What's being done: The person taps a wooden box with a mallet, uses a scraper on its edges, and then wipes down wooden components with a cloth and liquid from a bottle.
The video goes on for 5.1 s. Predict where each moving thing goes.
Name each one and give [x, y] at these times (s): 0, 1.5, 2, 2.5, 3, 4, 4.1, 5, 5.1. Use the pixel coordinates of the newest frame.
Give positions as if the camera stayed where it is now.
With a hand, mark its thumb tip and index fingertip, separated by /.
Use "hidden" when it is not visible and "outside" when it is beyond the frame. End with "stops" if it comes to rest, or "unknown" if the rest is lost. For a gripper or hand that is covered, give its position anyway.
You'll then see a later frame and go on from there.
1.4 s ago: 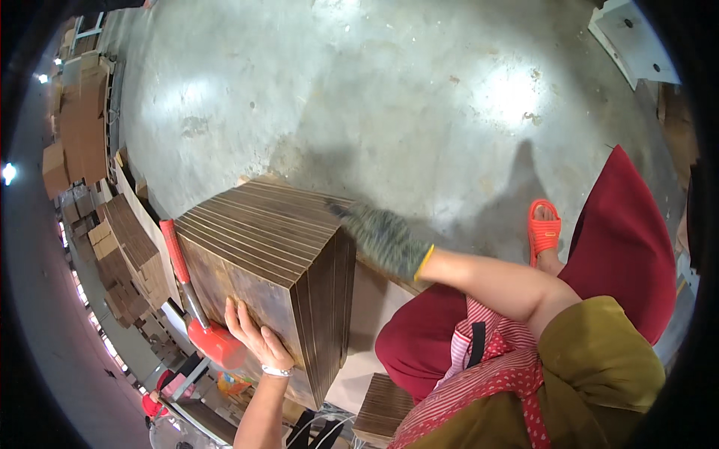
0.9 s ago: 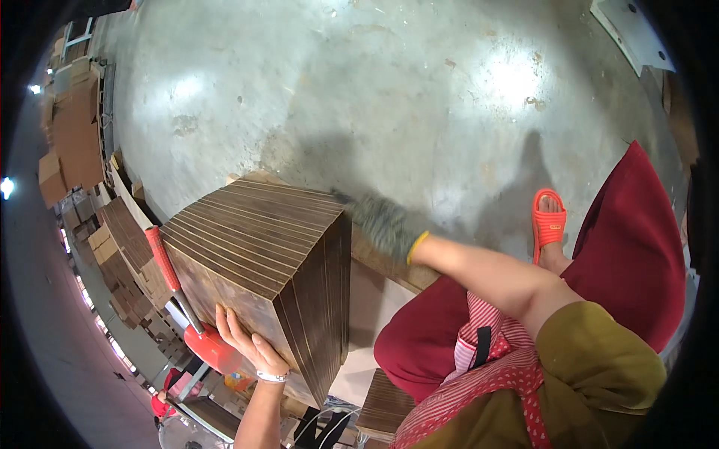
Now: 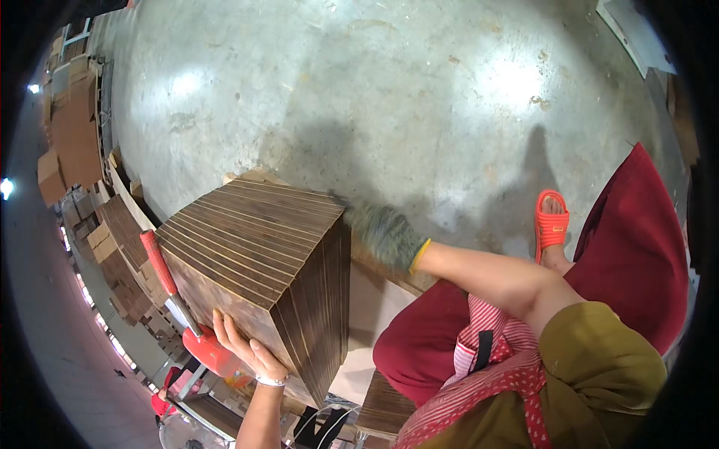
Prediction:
flat black scraper blade: [340, 202] [291, 263] [264, 306] [297, 268] [276, 279] [323, 230] [290, 256] [280, 265] [318, 227]
right hand: [349, 231]/[339, 206] [329, 280]/[304, 245] [315, 309]/[290, 287] [322, 323]/[306, 294] [311, 320]/[291, 299] [343, 265]/[323, 235] [326, 301]/[300, 270] [329, 297]/[290, 274] [340, 259]/[321, 224]

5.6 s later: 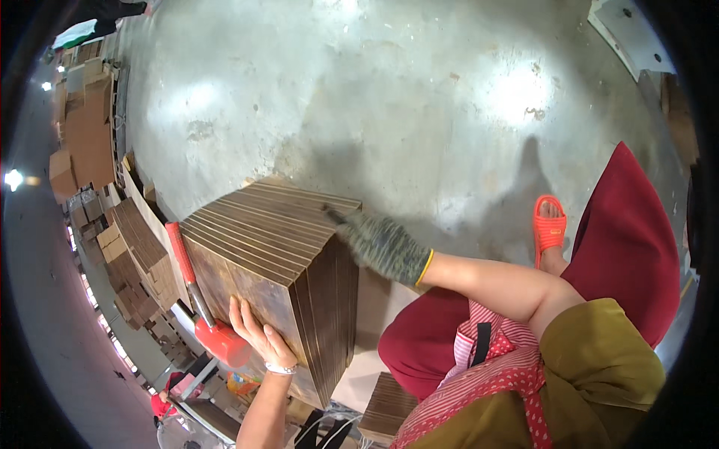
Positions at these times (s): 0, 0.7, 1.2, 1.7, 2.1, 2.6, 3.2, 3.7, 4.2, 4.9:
flat black scraper blade: [335, 216] [380, 190] [366, 188] [320, 220] [312, 249] [405, 145] [447, 64] [471, 59] [509, 83] [397, 213]
right hand: [358, 246]/[331, 214] [384, 214]/[382, 202] [369, 215]/[368, 205] [347, 265]/[316, 251] [344, 285]/[327, 258] [428, 199]/[438, 197] [466, 121]/[453, 125] [493, 116]/[486, 144] [535, 149]/[519, 164] [425, 265]/[411, 258]

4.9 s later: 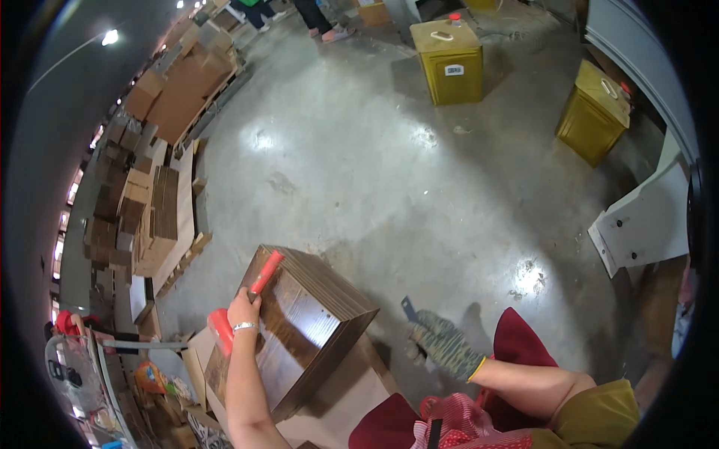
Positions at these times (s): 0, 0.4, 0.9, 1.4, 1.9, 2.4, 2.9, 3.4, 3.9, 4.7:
red rubber mallet: [243, 303] [273, 412] outside hidden [261, 187] hidden hidden hidden outside hidden
flat black scraper blade: [410, 311] [426, 366] [534, 419] hidden hidden hidden hidden hidden hidden hidden
left hand: [258, 295]/[247, 294] [293, 415]/[296, 405] outside outside/[516, 424] [306, 222]/[304, 219] unknown
right hand: [413, 340]/[405, 337] [422, 380]/[428, 380] outside/[522, 430] unknown

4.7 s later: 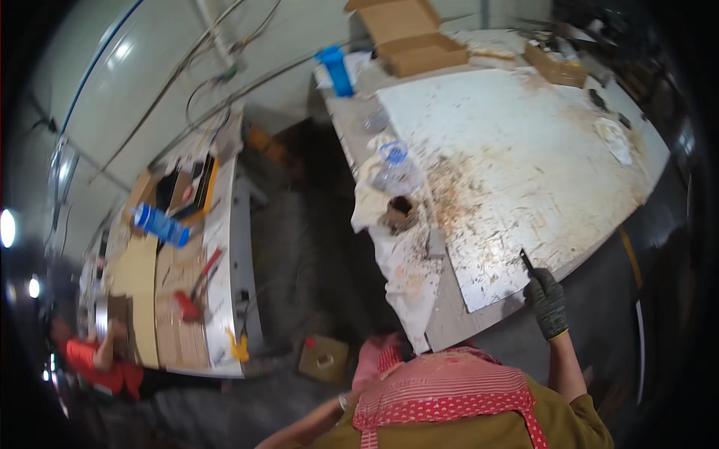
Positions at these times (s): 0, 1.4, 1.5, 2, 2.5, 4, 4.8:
flat black scraper blade: [527, 263] [565, 172] stops
blue flip-top shaker bottle: [336, 71] [336, 71] [336, 71] [336, 71] [353, 79] hidden [506, 198]
left hand: [384, 382]/[395, 370] outside/[603, 413] outside/[592, 411] [342, 54]/[341, 56] [357, 57]/[354, 49] unknown
right hand: [532, 281]/[530, 277] [505, 269]/[510, 260] [508, 269]/[511, 261] [512, 276]/[523, 267] [515, 282]/[525, 274] [506, 292]/[523, 289] [382, 427]/[383, 427]

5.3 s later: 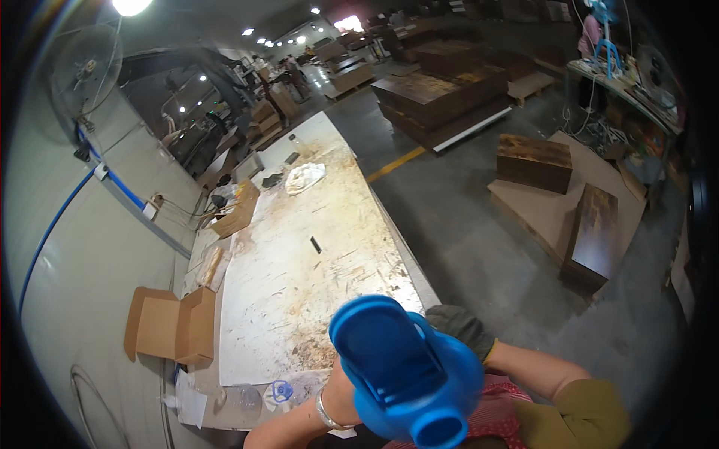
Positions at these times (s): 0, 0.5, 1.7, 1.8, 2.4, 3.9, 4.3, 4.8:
blue flip-top shaker bottle: [416, 376] [355, 432] outside outside hidden outside outside outside
left hand: [405, 379]/[405, 342] [348, 441]/[321, 402] outside outside unknown
right hand: [435, 335]/[428, 322] [419, 362]/[413, 349] stops

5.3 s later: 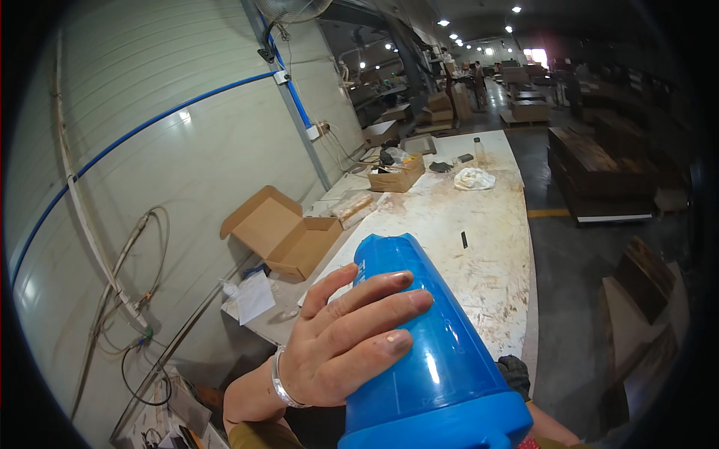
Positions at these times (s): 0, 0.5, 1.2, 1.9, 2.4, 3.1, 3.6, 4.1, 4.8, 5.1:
blue flip-top shaker bottle: [428, 351] [421, 359] [402, 382] [309, 414] [221, 325] [254, 301] [256, 294] [265, 294] [281, 294] [281, 294]
left hand: [413, 364]/[412, 335] [408, 374]/[400, 347] [392, 398]/[375, 378] [332, 416]/[320, 402] [233, 326]/[213, 321] [261, 299]/[241, 301] [245, 285]/[233, 279] [263, 267]/[251, 254] [503, 316]/[496, 305] [485, 301]/[477, 296]
right hand: [494, 379]/[498, 368] [495, 380]/[498, 369] [511, 363]/[512, 350] [507, 340]/[507, 331] [498, 339]/[496, 327] [500, 340]/[499, 328] [496, 343]/[493, 333] [480, 337]/[483, 330] [632, 386]/[628, 382] [621, 377]/[619, 380]

